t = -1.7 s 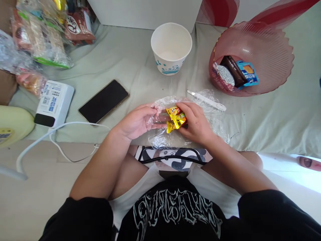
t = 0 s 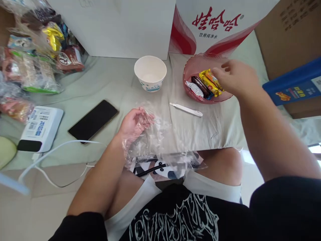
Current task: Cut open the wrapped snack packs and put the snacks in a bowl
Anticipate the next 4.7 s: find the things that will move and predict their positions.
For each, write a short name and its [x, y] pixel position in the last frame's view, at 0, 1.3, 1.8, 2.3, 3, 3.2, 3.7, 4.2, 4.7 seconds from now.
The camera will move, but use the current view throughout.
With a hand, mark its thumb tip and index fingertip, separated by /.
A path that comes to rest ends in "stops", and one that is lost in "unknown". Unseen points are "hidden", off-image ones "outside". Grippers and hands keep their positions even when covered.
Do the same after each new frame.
clear plastic wrap: [153, 141] [156, 98] [151, 98] [158, 127] [174, 115] [172, 126] [164, 127] [168, 127] [171, 126]
left hand: [143, 112]/[142, 114] [141, 112]/[138, 115] [140, 115]/[135, 119] [138, 115]/[143, 113] [147, 116]/[142, 107] [141, 116]/[133, 101] [122, 110]/[117, 105] [129, 106]/[119, 98] [133, 102]/[125, 98]

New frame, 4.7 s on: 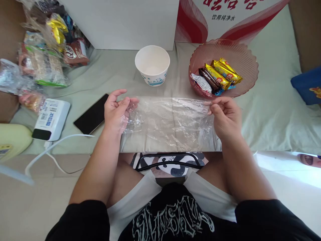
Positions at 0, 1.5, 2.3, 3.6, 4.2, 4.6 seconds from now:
clear plastic wrap: [171, 123] [169, 118] [172, 132] [194, 131] [175, 130] [180, 130]
left hand: [131, 96]/[124, 92] [131, 103]/[119, 94] [133, 111]/[129, 90] [170, 121]/[171, 116] [164, 108]/[162, 110] [165, 112]/[157, 115]
right hand: [211, 105]/[210, 104] [205, 108]/[215, 98] [268, 115]/[236, 114] [182, 114]/[187, 110] [185, 112]/[193, 114] [197, 109]/[196, 112]

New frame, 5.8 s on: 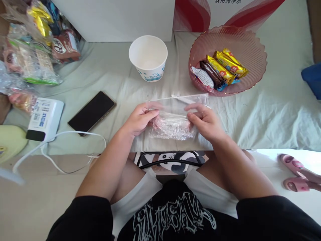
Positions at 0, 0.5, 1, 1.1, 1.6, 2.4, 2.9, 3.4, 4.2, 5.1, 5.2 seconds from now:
clear plastic wrap: [175, 120] [173, 112] [176, 114] [178, 116] [172, 120] [173, 123] [175, 121] [175, 122] [173, 119] hidden hidden
left hand: [163, 114]/[163, 110] [160, 115]/[158, 104] [175, 122]/[171, 104] [177, 126]/[179, 111] [175, 123]/[172, 112] [172, 123]/[159, 123] [171, 119]/[160, 114] [174, 127]/[173, 113] [168, 123]/[167, 108] [141, 112]/[140, 115] [140, 112]/[140, 115]
right hand: [184, 115]/[184, 113] [182, 116]/[188, 107] [178, 124]/[183, 127] [174, 129]/[176, 131] [178, 119]/[182, 122] [172, 124]/[182, 113] [178, 119]/[183, 111] [177, 114]/[181, 117] [174, 124]/[181, 124] [152, 68]/[151, 61] [154, 71]/[152, 65]

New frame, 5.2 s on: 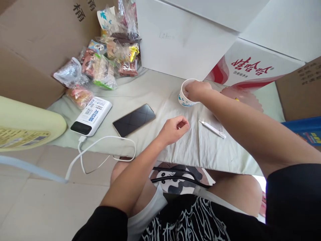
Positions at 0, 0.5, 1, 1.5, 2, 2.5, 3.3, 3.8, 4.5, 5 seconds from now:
green-edged cracker packs: [103, 72] [103, 72] [103, 72] [103, 72] [106, 74] [158, 89] [198, 126] [199, 130] [199, 128] [198, 124]
clear plastic wrap: [103, 72] [103, 72] [103, 72] [103, 72] [106, 74] [157, 81] [200, 115] [204, 118] [199, 129] [198, 124]
left hand: [189, 126]/[187, 128] [188, 127]/[186, 130] [189, 126]/[186, 129] [159, 110]/[158, 109] [149, 111]/[145, 117] [165, 107]/[165, 116] [205, 132]/[200, 126] [204, 146]/[202, 133] [206, 140]/[201, 121] [206, 134]/[197, 132]
right hand: [190, 98]/[187, 93] [185, 101]/[190, 99] [181, 96]/[187, 99] [142, 90]/[135, 89] [106, 97]/[99, 87] [162, 118]/[158, 113] [201, 140]/[201, 140] [219, 134]/[214, 119] [200, 139]/[196, 130] [203, 132]/[198, 130]

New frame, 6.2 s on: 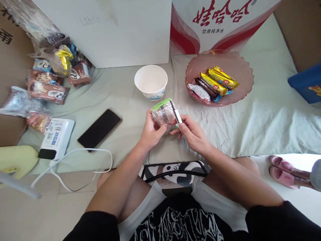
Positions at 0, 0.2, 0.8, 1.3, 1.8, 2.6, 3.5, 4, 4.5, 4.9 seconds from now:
green-edged cracker packs: [165, 116] [164, 114] [154, 114] [174, 125] [176, 124] [175, 124] [176, 119] [237, 91] [234, 92] [232, 93]
clear plastic wrap: [165, 116] [164, 114] [157, 115] [173, 125] [170, 126] [173, 134] [173, 136] [171, 143] [164, 128] [142, 95]
white utility knife: [178, 116] [172, 117] [190, 116] [199, 122] stops
left hand: [170, 123]/[160, 111] [169, 121]/[160, 112] [160, 123]/[141, 104] [161, 125]/[160, 124] [158, 121]/[152, 112] [156, 121]/[141, 103] [152, 115]/[149, 117] [147, 111]/[143, 115] [147, 114]/[144, 116] [149, 120]/[148, 122]
right hand: [178, 122]/[173, 122] [176, 126]/[171, 125] [195, 119]/[193, 116] [194, 131]/[186, 133] [194, 126]/[191, 119] [192, 126]/[189, 114] [184, 124]/[176, 113] [247, 106]/[236, 94] unknown

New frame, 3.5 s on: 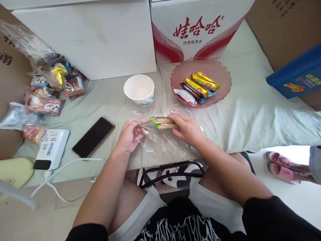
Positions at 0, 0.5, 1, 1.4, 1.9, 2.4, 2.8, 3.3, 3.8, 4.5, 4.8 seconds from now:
green-edged cracker packs: [165, 123] [207, 94] [211, 95] stops
clear plastic wrap: [163, 139] [162, 145] [154, 132] [131, 103] [158, 146] [159, 136] [163, 134] [161, 137] stops
left hand: [141, 120]/[139, 123] [137, 117]/[134, 121] [137, 120]/[134, 122] [139, 125]/[139, 127] [140, 164]/[135, 166] [127, 137]/[119, 133] [147, 149]/[152, 150] [145, 154]/[151, 142] [130, 129]/[131, 132] [131, 129]/[134, 128] [139, 128]/[141, 128]
right hand: [172, 127]/[164, 117] [218, 107]/[207, 97] unknown

